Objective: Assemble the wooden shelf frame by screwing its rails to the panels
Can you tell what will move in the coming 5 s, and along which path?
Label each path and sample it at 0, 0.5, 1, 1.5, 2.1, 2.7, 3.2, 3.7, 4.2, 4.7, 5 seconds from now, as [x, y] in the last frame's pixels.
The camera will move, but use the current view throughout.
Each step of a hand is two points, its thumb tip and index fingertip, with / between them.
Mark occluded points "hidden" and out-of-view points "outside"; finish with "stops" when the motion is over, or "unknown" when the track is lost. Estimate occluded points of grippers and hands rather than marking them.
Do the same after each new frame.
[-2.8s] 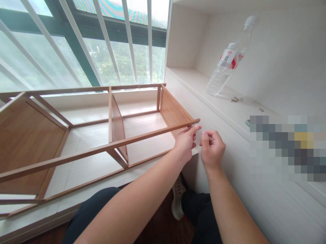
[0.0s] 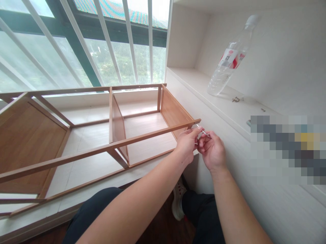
right hand: [210, 131]/[203, 137] [207, 131]/[201, 137] [206, 131]/[200, 136] [207, 131]/[202, 137] [208, 131]/[202, 138] [205, 132]/[202, 138] [204, 132]/[202, 139] stops

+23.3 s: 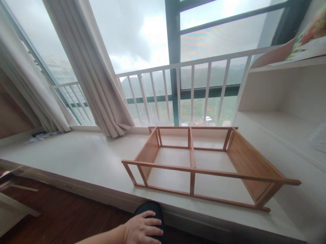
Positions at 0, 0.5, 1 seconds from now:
left hand: outside outside/[163, 243] outside/[165, 241]

